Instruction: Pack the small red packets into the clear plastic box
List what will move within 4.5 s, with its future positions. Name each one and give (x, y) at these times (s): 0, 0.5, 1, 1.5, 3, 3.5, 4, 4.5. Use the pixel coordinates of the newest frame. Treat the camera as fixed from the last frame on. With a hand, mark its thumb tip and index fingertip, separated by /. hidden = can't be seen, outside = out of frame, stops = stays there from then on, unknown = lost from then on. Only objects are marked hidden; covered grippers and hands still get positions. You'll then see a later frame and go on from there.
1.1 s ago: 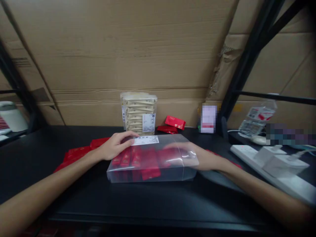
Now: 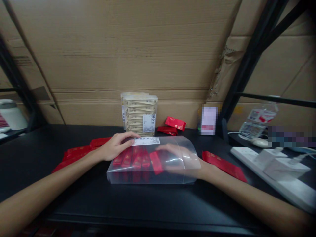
small red packet: (156, 162) (156, 158) (148, 160) stops
small red packet: (224, 165) (224, 165) (224, 165) (224, 165) (175, 140) (166, 154) (161, 157) (159, 157)
right hand: (164, 169)/(156, 152) (162, 169)/(158, 153) (165, 160)/(156, 155) (192, 137)/(191, 136) (181, 141)/(186, 149) (172, 150)/(168, 156) (168, 174)/(158, 153) (166, 178)/(156, 158)

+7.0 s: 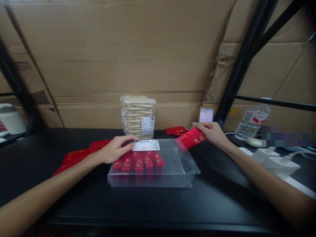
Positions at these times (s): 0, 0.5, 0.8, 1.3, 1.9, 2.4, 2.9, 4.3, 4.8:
small red packet: (191, 138) (193, 150) (176, 149) (173, 144) (178, 153) (181, 166) (175, 168) stops
right hand: (193, 124)/(193, 132) (188, 135)/(189, 142) (181, 146)/(176, 144) (188, 151)/(181, 136) (185, 143)/(183, 144) (190, 156)/(175, 148) (176, 158)/(167, 149) (175, 163)/(167, 156) (176, 165)/(168, 156)

